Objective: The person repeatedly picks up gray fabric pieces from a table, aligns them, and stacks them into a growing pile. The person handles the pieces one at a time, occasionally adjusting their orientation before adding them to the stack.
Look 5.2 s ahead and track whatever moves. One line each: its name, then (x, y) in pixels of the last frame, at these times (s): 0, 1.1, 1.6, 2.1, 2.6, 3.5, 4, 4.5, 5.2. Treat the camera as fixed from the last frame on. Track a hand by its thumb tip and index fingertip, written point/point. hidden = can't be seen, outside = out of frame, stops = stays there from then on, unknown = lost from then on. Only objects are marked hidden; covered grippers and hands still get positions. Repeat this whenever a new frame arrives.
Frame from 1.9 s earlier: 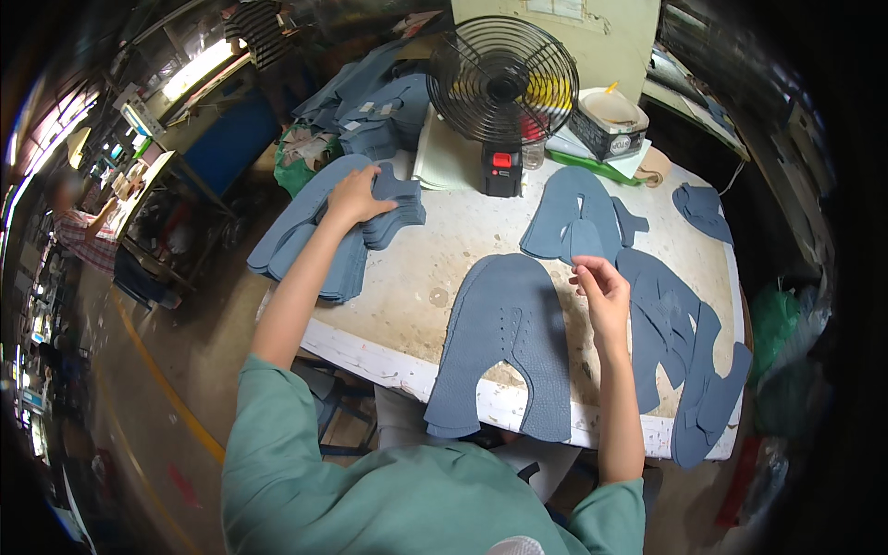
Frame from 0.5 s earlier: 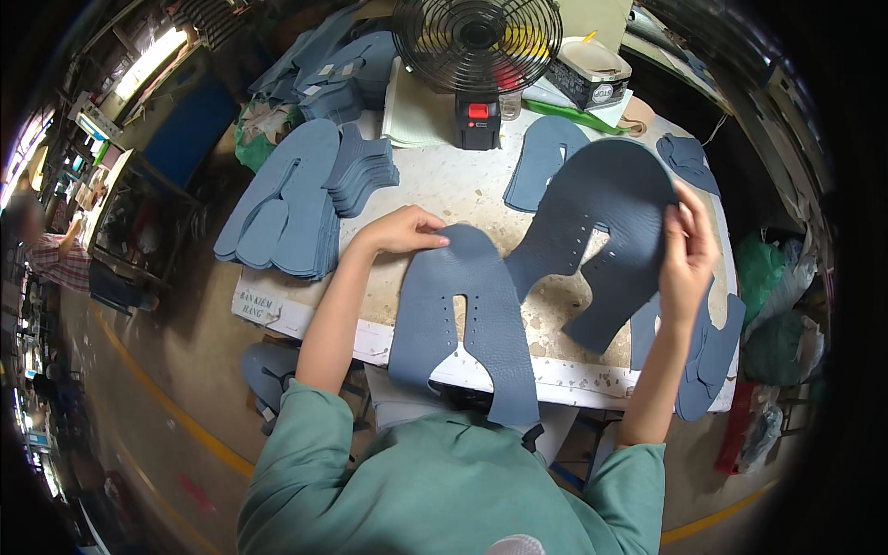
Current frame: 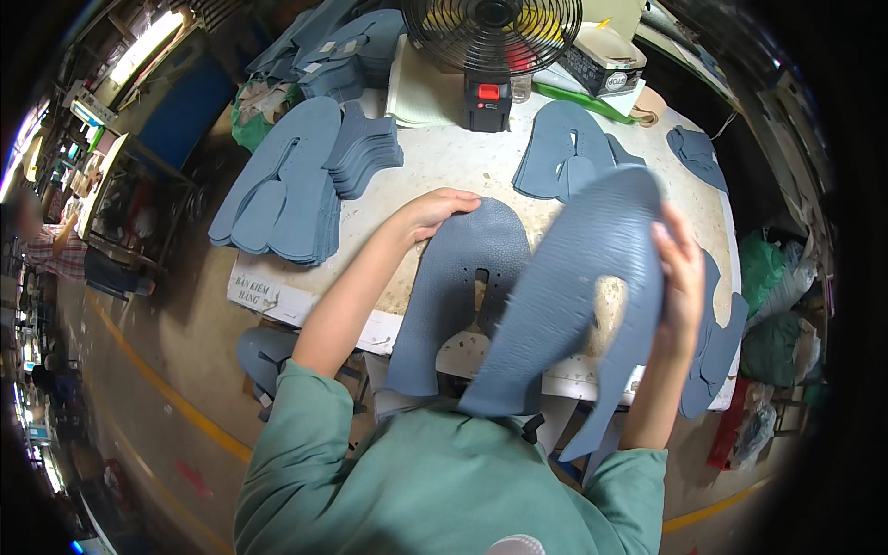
gray U-shaped shoe upper: (597, 275) (532, 292) (534, 300) (534, 299) (518, 296) (496, 280) (498, 286) (511, 293) (508, 301)
gray U-shaped shoe upper: (469, 271) (430, 329) stops
left hand: (479, 204)/(486, 208) (530, 217)/(530, 245) (512, 214)/(489, 255) (511, 215)/(487, 252) (533, 212)/(522, 225) (495, 174)/(480, 198) (493, 174)/(478, 198) (516, 183)/(504, 205) (528, 236)/(531, 232)
right hand: (652, 234)/(648, 207) (561, 231)/(544, 228) (578, 234)/(544, 259) (582, 232)/(544, 262) (529, 241)/(536, 253) (501, 294)/(502, 280) (517, 384)/(522, 391) (553, 460)/(549, 463) (527, 218)/(521, 220)

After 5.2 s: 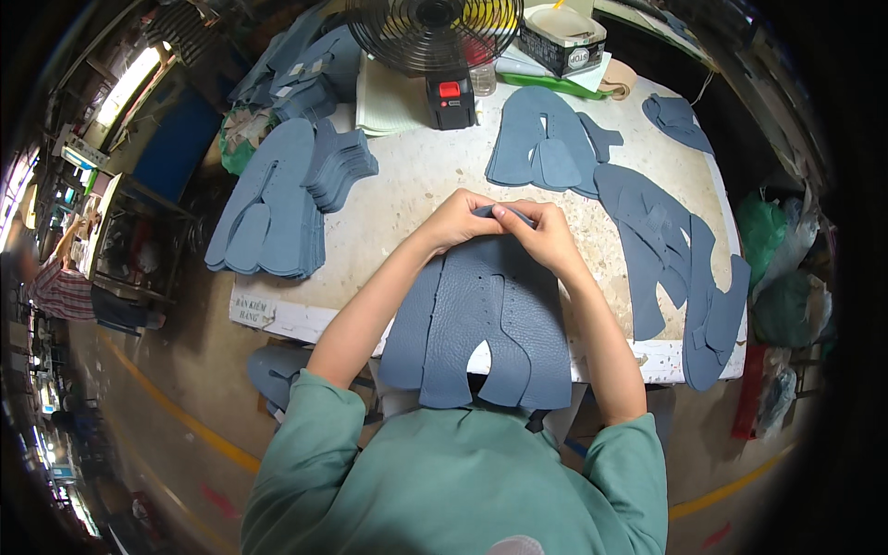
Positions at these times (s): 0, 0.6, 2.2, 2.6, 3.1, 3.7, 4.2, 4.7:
gray U-shaped shoe upper: (494, 291) (514, 293) (559, 335) stops
gray U-shaped shoe upper: (413, 316) (413, 316) (436, 275) (426, 182) (499, 277) (495, 289) (492, 288) (483, 286)
left hand: (506, 225)/(510, 221) (497, 310)/(493, 299) (466, 211)/(461, 203) (389, 128)/(400, 133) (455, 180)/(477, 193) (469, 202)/(493, 231) (466, 210)/(483, 244) (472, 212)/(472, 241)
right hand: (501, 207)/(497, 210) (517, 194)/(520, 202) (575, 193)/(567, 191) (582, 193)/(574, 191) (568, 198)/(559, 198) (528, 211)/(502, 230) (534, 209)/(508, 246) (507, 219)/(498, 247)

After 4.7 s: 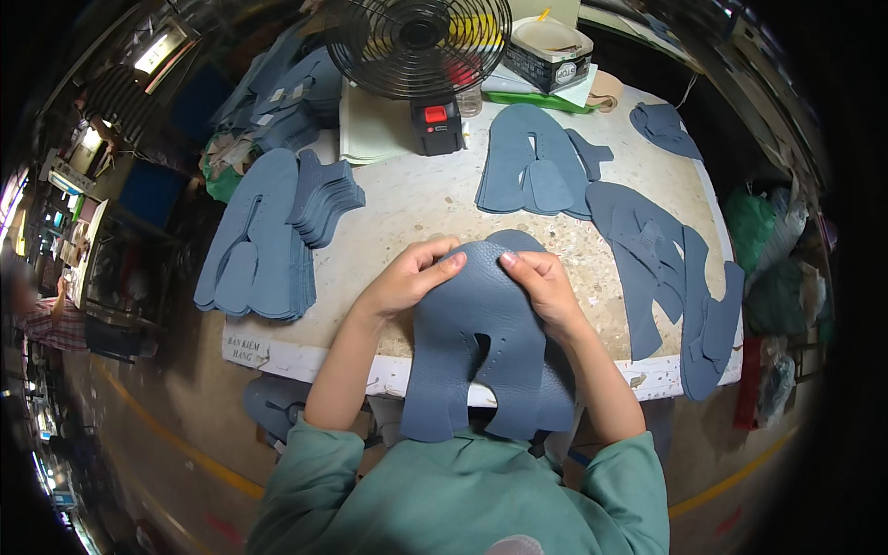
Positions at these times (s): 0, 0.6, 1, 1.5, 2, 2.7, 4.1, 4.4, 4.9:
gray U-shaped shoe upper: (480, 326) (459, 331) (437, 315) (443, 320) (450, 323) (465, 319) (492, 335) (492, 337) (498, 308)
left hand: (465, 248)/(466, 277) (444, 220)/(430, 247) (414, 201)/(406, 233) (414, 200)/(406, 231) (423, 200)/(420, 227) (472, 253)/(481, 238) (455, 361)/(459, 334) (460, 351)/(462, 324) (468, 308)/(472, 282)
right hand: (501, 253)/(492, 281) (442, 264)/(451, 273) (447, 320)/(456, 322) (484, 402)/(528, 397) (532, 462)/(548, 465) (477, 230)/(471, 221) (493, 231)/(488, 239) (486, 236)/(489, 246) (487, 211)/(494, 223)

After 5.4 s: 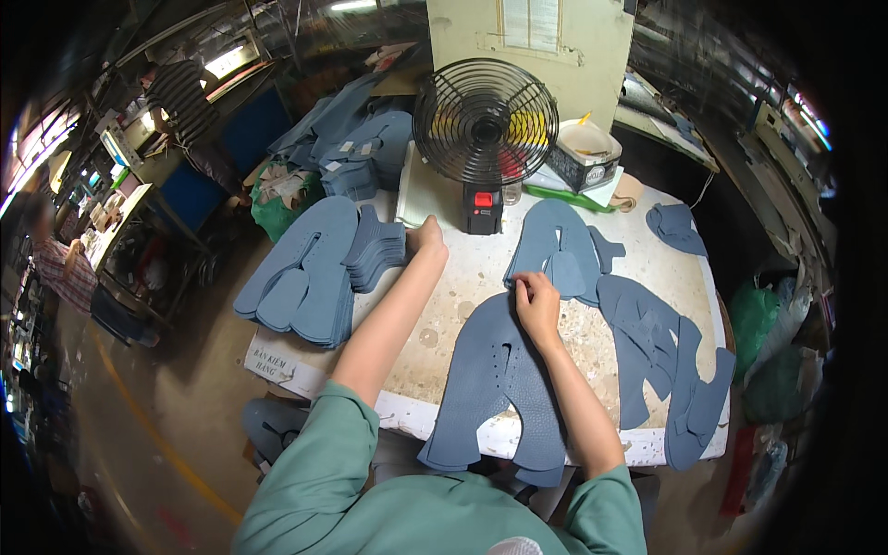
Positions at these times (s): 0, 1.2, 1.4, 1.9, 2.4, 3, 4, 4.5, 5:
pale green sticker sheet: (427, 194) (422, 332) (410, 325) (393, 341) (392, 346) (389, 345) (380, 219) (419, 188) (433, 209)
tiny white sticker: hidden hidden hidden hidden (458, 364) (476, 341) (523, 303) (525, 310) (516, 320)
left hand: (432, 215)/(413, 220) (341, 323)/(359, 309) (396, 370)/(413, 350) (448, 369)/(457, 366) (450, 369)/(453, 360) (446, 371)/(454, 362) (342, 232)/(345, 225) (404, 172)/(397, 180) (474, 288)/(473, 275)
right hand: (520, 283)/(517, 280) (485, 314)/(479, 318) (475, 328)/(469, 329) (472, 367)/(470, 355) (469, 368)/(468, 356) (482, 342)/(479, 341) (539, 310)/(525, 306) (534, 313)/(523, 311) (519, 315)/(522, 287)

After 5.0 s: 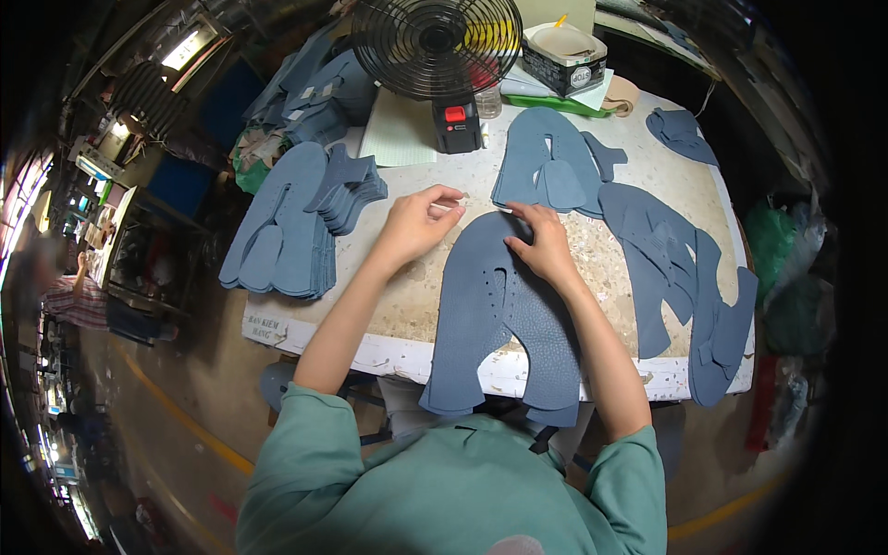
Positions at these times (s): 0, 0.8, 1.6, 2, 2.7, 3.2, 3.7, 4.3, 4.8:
gray U-shaped shoe upper: (499, 277) (499, 263) (503, 263) (498, 271) (492, 402) (503, 412) (509, 415) (499, 420) (482, 428)
tiny white sticker: (509, 240) (496, 259) (498, 262) hidden hidden hidden hidden hidden hidden
small gray winged heel piece: (346, 169) (346, 169) (346, 169) (346, 169) (346, 169) (343, 166) (337, 149) (517, 256) (517, 256)
left hand: (457, 210)/(455, 197) (488, 281)/(491, 266) (483, 283)/(486, 267) (495, 277)/(490, 261) (341, 204)/(320, 187) (334, 195)/(326, 185) (333, 176)/(331, 164) (400, 238)/(400, 222) (269, 263)/(245, 256)
right hand: (514, 235)/(513, 204) (504, 260)/(505, 256) (523, 239)/(532, 217) (514, 251)/(510, 239) (564, 392)/(534, 406) (567, 392)/(541, 419) (567, 404)/(545, 429) (576, 402)/(553, 423) (570, 402)/(545, 427)

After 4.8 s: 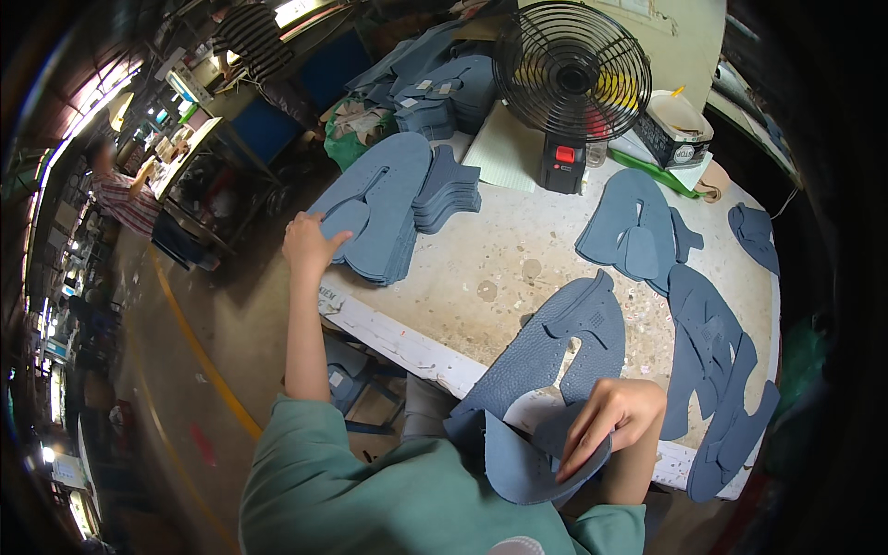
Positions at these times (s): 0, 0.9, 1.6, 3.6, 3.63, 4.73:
gray U-shaped shoe upper: (530, 458) (577, 335) (568, 347) (567, 347) (568, 348) (638, 386)
tiny white sticker: hidden (577, 316) (561, 324) (560, 319) (561, 320) (650, 365)
bundle of gray shoe pieces: (730, 434) (730, 434) (730, 434) (732, 433) (729, 437) (755, 437)
left hand: (344, 235)/(322, 220) (568, 266)/(570, 281) (569, 314)/(564, 287) (571, 291)/(562, 284) (572, 293)/(563, 285) (557, 251)/(558, 245)
right hand: (592, 457)/(564, 473) (606, 305)/(611, 284) (631, 303)/(641, 282) (750, 466)/(754, 446) (738, 476)/(741, 457) (699, 364)/(710, 310)

